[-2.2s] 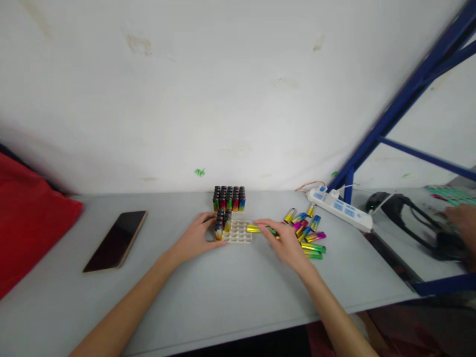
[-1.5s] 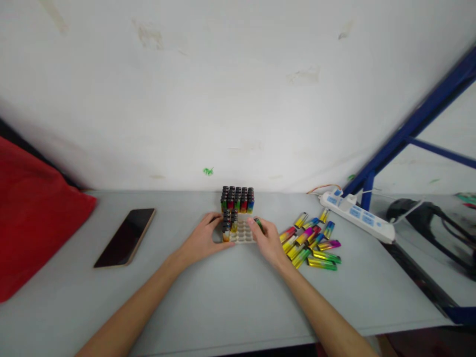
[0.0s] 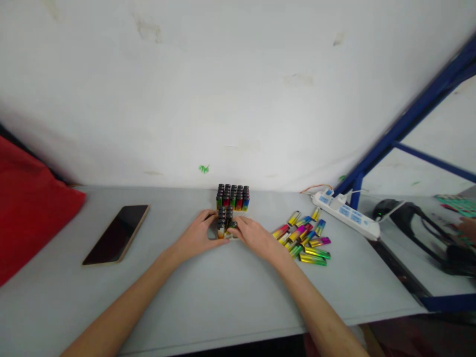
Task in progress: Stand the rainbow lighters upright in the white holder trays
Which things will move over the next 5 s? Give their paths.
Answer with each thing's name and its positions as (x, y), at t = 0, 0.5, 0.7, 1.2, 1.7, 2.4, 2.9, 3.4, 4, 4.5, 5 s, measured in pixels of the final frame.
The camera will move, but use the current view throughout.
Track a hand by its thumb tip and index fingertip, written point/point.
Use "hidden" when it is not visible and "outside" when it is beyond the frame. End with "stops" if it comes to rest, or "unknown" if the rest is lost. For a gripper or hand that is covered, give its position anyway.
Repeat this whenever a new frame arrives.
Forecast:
silver and gold lighter: (294, 217) (294, 213) (294, 212) (262, 204) (255, 215) (248, 215) (232, 228) (231, 232) stops
gold lighter: (315, 213) (315, 213) (315, 213) (315, 213) (315, 213) (315, 213) (315, 213) (315, 213) (312, 212) (309, 211) (286, 211)
blue and gold lighter: (304, 221) (304, 221) (304, 221) (304, 221) (304, 221) (304, 221) (304, 221) (304, 221) (303, 218) (287, 223) (287, 223)
right hand: (227, 229)/(229, 228) (278, 207)/(279, 209) (292, 211)/(294, 208) (254, 201)/(255, 212) (245, 215)/(253, 229) (242, 216)/(247, 229) (229, 233)/(234, 239) (253, 214)/(256, 219) (298, 216)/(298, 209) (305, 209)/(305, 205) (284, 215)/(278, 206)

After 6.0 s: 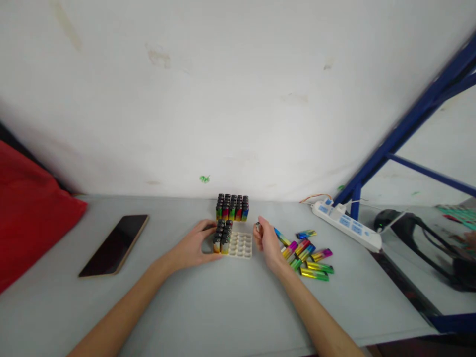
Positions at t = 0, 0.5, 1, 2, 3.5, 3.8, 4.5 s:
gold lighter: (258, 228) (256, 227) (253, 227) (238, 235) (237, 232) (237, 232) hidden
blue and gold lighter: (281, 236) (281, 236) (281, 236) (281, 236) hidden (254, 231) (241, 235)

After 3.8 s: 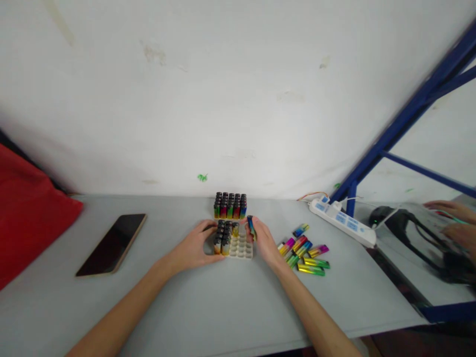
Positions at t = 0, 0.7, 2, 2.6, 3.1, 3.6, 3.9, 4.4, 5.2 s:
blue and gold lighter: (251, 228) (239, 232) (236, 231) (236, 231) (236, 231) (236, 231) hidden hidden hidden
blue and gold lighter: (300, 230) (300, 230) (295, 212) (255, 229) (255, 234) (252, 228) (243, 238) (239, 239) (235, 237)
right hand: (252, 215)/(238, 227) (232, 234)/(235, 237) (288, 206)/(288, 207) (251, 218)/(251, 232) (253, 214)/(254, 241) (251, 219)/(241, 232) (237, 232)/(241, 238) (233, 238)/(235, 242) (262, 233)/(264, 224)

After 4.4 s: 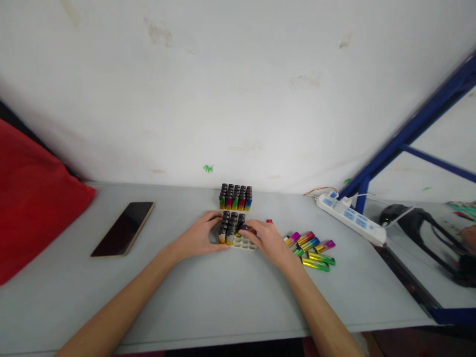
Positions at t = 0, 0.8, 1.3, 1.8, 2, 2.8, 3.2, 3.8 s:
red and gold lighter: (269, 222) (269, 225) (268, 216) (258, 225) (256, 222) (242, 231) (244, 233) (239, 232)
right hand: (237, 229)/(240, 233) (267, 226)/(268, 217) (265, 205)/(261, 217) (256, 206)/(254, 231) (257, 208)/(248, 226) (238, 231)/(243, 238) (237, 234)/(239, 237) (282, 223)/(284, 219)

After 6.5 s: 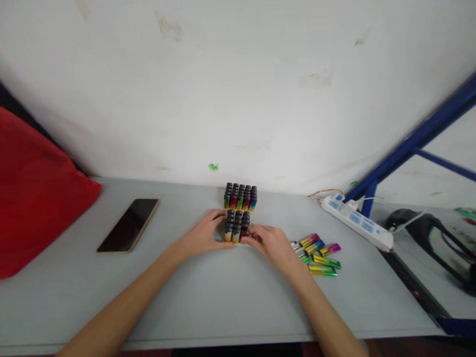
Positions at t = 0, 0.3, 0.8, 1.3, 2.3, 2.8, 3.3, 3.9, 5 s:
green and gold lighter: (327, 262) (327, 262) hidden hidden (314, 238) (279, 210) (270, 215) (261, 219) (248, 221)
bunch of rainbow lighters: (310, 247) (310, 247) (310, 247) (295, 241) (298, 235) stops
right hand: (237, 238)/(245, 244) (267, 217)/(272, 233) (319, 238)/(315, 226) (281, 245)/(280, 228) (325, 238)/(323, 233) (276, 198)/(272, 193) unknown

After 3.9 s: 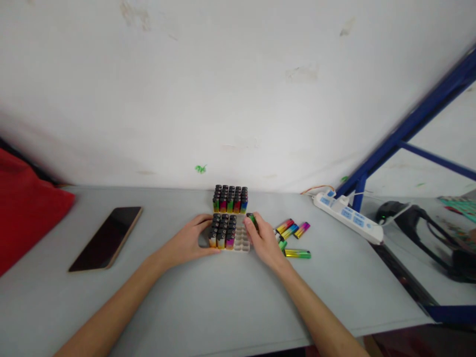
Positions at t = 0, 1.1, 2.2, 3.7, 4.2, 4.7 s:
green and gold lighter: (252, 221) (240, 223) (240, 223) hidden hidden hidden
pale gold lighter: (272, 246) (272, 246) (265, 220) (241, 228) stops
right hand: (243, 217)/(248, 229) (269, 211)/(267, 210) (270, 205)/(263, 209) (238, 230)/(242, 234) (295, 209)/(294, 215) (299, 255)/(298, 248)

